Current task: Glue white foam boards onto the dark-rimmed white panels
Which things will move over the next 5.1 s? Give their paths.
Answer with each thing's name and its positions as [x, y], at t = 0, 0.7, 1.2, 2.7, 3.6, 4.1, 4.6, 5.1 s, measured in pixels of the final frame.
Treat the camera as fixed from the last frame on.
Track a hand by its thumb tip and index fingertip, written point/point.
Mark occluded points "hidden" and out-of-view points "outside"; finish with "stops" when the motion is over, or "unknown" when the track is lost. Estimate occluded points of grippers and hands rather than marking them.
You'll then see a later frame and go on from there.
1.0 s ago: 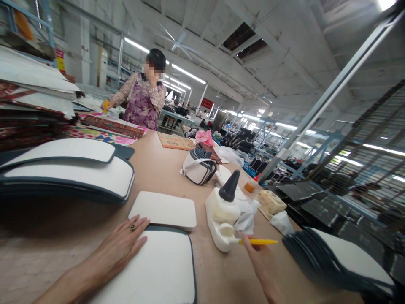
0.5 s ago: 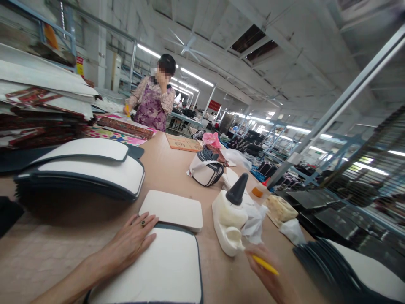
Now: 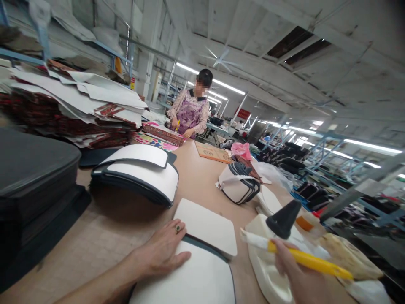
yellow-handled glue brush: [264, 260] [217, 205] [205, 209] [236, 232] [299, 276] outside outside outside
white foam board: [206, 225] [206, 225] [206, 225] [208, 218] [227, 271] [206, 300] [200, 301] [193, 290]
left hand: [188, 255]/[188, 232] [188, 256]/[189, 231] [186, 254]/[187, 237] [179, 216]/[181, 223] [173, 236]/[179, 224] [151, 283]/[166, 259] [146, 287]/[163, 259] [154, 276]/[166, 255]

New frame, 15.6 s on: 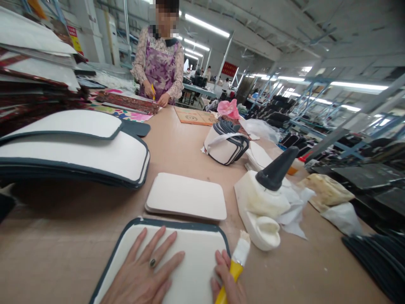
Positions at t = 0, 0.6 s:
yellow-handled glue brush: [233, 270] outside
white foam board: [172, 270] [176, 286]
dark-rimmed white panel: [171, 273] [180, 276]
left hand: [163, 271]/[185, 252] outside/[124, 260]
right hand: [216, 276]/[216, 255] outside/[233, 292]

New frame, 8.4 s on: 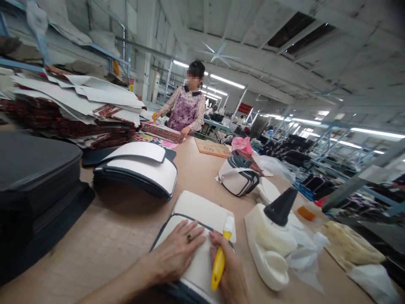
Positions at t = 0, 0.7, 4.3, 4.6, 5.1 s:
yellow-handled glue brush: [221, 253] [228, 246] hidden [268, 277] [258, 286]
white foam board: [196, 253] [188, 260] outside hidden hidden
dark-rimmed white panel: [194, 258] [187, 262] outside hidden hidden
dark-rimmed white panel: [136, 150] [136, 150] [254, 266] [203, 263] [198, 274]
left hand: [195, 251]/[209, 239] [190, 282]/[204, 245] [158, 225]/[157, 211] [164, 248]/[167, 210] [188, 284]/[202, 270]
right hand: [214, 247]/[211, 234] [218, 239]/[217, 225] unknown

